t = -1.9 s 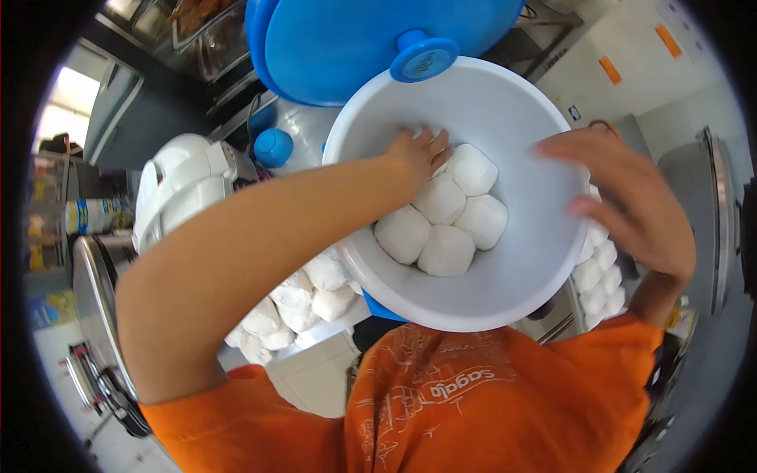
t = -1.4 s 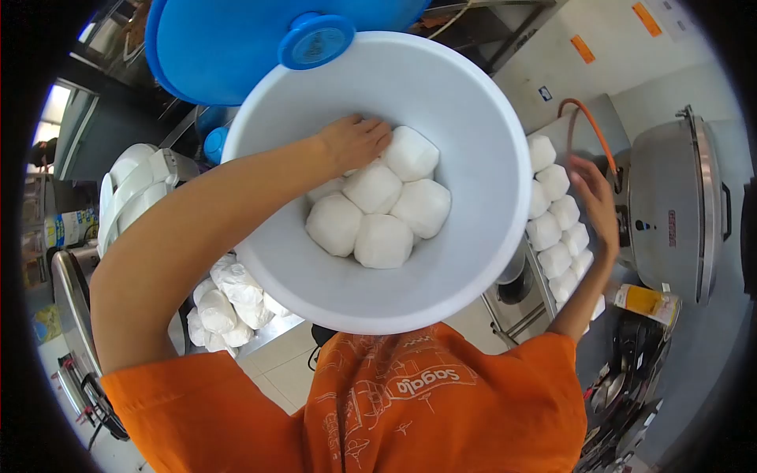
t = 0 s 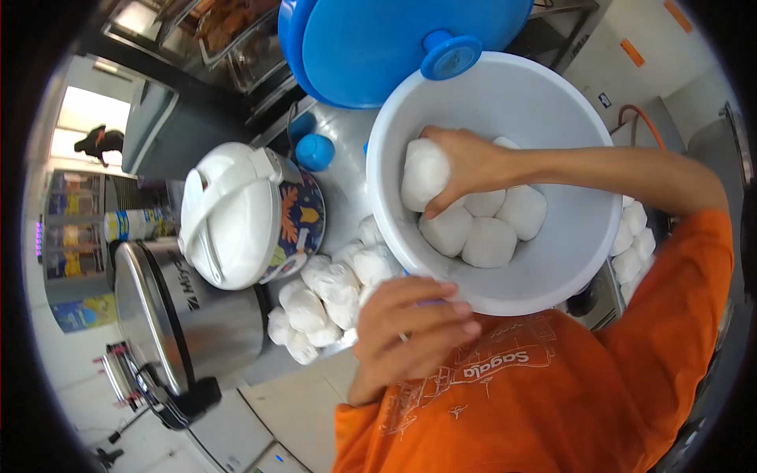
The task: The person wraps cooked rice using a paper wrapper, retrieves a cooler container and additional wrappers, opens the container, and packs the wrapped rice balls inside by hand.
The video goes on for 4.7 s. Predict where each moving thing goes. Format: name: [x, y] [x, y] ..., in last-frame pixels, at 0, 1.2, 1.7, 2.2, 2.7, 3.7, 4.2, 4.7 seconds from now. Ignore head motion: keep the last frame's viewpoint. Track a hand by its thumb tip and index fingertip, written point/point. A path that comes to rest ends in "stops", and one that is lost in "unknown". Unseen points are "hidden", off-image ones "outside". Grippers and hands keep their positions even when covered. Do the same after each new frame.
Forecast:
white paper-wrapped rice ball: [426, 174] [431, 186] [432, 180] [433, 175] [433, 169] [444, 171] stops
white paper-wrapped rice ball: hidden hidden hidden hidden [606, 172] [444, 236] [480, 212] [453, 234]
left hand: [452, 317]/[464, 317] [460, 280]/[477, 258] [440, 189]/[455, 182] [432, 200]/[445, 187] [470, 237]/[461, 161] [377, 189]/[394, 136] [485, 122]/[500, 70] [455, 240]/[473, 216]
right hand: [439, 217]/[417, 146] [438, 182]/[425, 161] [478, 173]/[453, 153] [474, 160]/[454, 151] [617, 157]/[624, 127] [473, 250]/[422, 221] [572, 168]/[541, 100] [592, 205]/[603, 188]

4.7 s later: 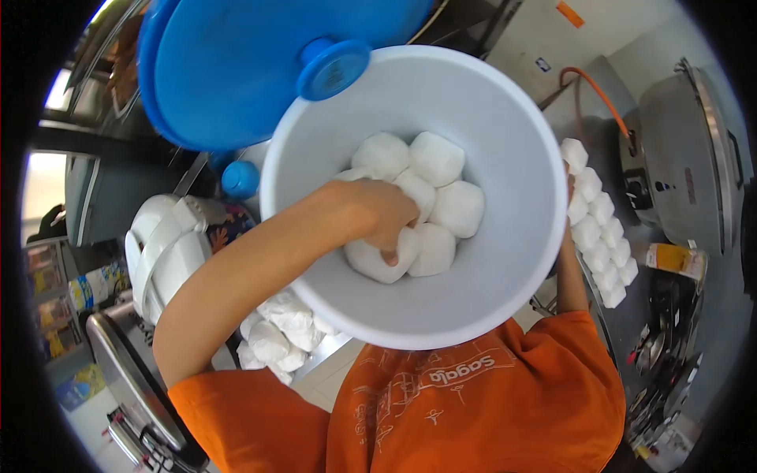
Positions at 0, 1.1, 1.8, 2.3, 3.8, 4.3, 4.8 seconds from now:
white paper-wrapped rice ball: hidden [448, 240] [444, 261] [449, 250] stops
white paper-wrapped rice ball: [574, 155] [574, 155] [574, 155] [574, 155] [468, 187] [475, 186] [466, 194]
white paper-wrapped rice ball: hidden hidden hidden [578, 216] [578, 216] [568, 205] [575, 190]
left hand: [383, 262]/[402, 227] [389, 255]/[389, 216] [426, 259]/[416, 204] [442, 271]/[462, 217] [459, 217]/[430, 161] [490, 214]/[480, 160] [384, 141]/[405, 104]
right hand: [539, 180]/[549, 160] [458, 272]/[437, 212] [448, 266]/[444, 234] [591, 117]/[593, 92] [494, 178]/[436, 132] [564, 200]/[588, 196] [560, 196]/[569, 172]

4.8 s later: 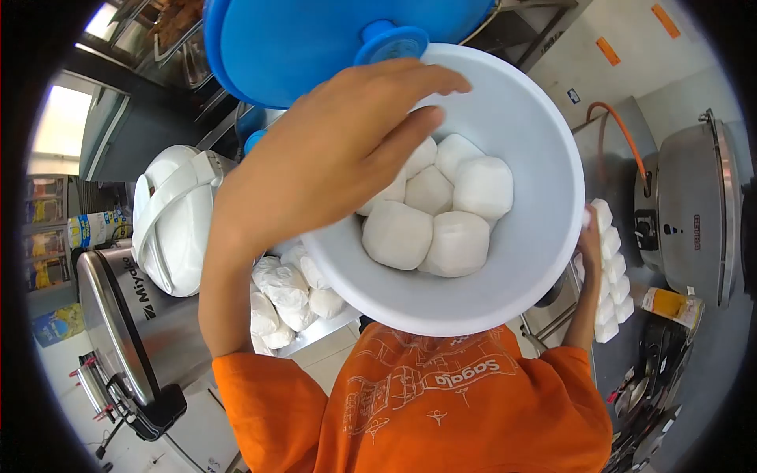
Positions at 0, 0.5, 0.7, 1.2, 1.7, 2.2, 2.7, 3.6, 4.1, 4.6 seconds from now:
white paper-wrapped rice ball: [587, 218] [402, 138] [419, 142] [446, 136] stops
white paper-wrapped rice ball: [601, 214] [601, 214] [601, 214] [601, 214] [589, 206] [436, 167] [429, 196] [440, 187] [432, 191] [432, 191]
white paper-wrapped rice ball: [591, 262] [591, 262] [591, 262] [591, 262] [591, 262] [591, 262] [591, 262] [591, 262] [585, 207] [623, 111]
left hand: [435, 115]/[457, 90] [374, 113]/[401, 87] [385, 138]/[401, 114] [397, 144]/[412, 124] [392, 132]/[400, 122] [387, 126]/[395, 116] [389, 133]/[393, 112] [448, 237]/[454, 177] [451, 173]/[465, 142] [279, 274]/[283, 237]
right hand: [571, 221]/[583, 200] [423, 168]/[384, 134] [433, 165]/[396, 143] [569, 121]/[549, 73] [584, 220]/[590, 191] [472, 176]/[414, 161] [452, 194]/[396, 201] [634, 214]/[639, 198] [580, 209]/[598, 194] [602, 159]/[628, 83]

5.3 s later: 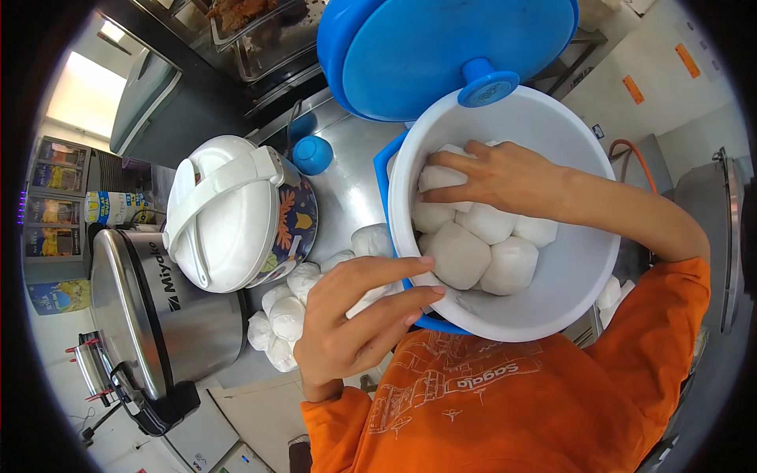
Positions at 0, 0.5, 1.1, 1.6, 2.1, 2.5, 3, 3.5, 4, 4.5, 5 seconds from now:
white paper-wrapped rice ball: [445, 177] [448, 166] [459, 164] [456, 159] [459, 166] stops
white paper-wrapped rice ball: [627, 270] [627, 270] [627, 270] [598, 284] [616, 248] [445, 227] [479, 235] [446, 201] [456, 219] [466, 238] [455, 238]
white paper-wrapped rice ball: hidden hidden hidden hidden hidden hidden hidden [643, 300] [610, 306] [640, 265] [482, 274]
left hand: [418, 315]/[433, 291] [478, 283]/[467, 243] [443, 201]/[479, 154] [446, 194]/[488, 166] [487, 131]/[511, 105] [441, 186]/[458, 149] [486, 204]/[515, 175] [466, 235]/[481, 224] [480, 238]/[493, 184] [468, 237]/[487, 204] [458, 229]/[468, 197]
right hand: [475, 190]/[438, 194] [472, 194]/[455, 194] [642, 246]/[651, 223] [594, 298]/[606, 269] [593, 278]/[608, 195] [461, 253]/[440, 202] [526, 237]/[521, 199] [657, 246]/[662, 224] [599, 303]/[620, 305] [634, 281]/[649, 249] [502, 295]/[487, 253]

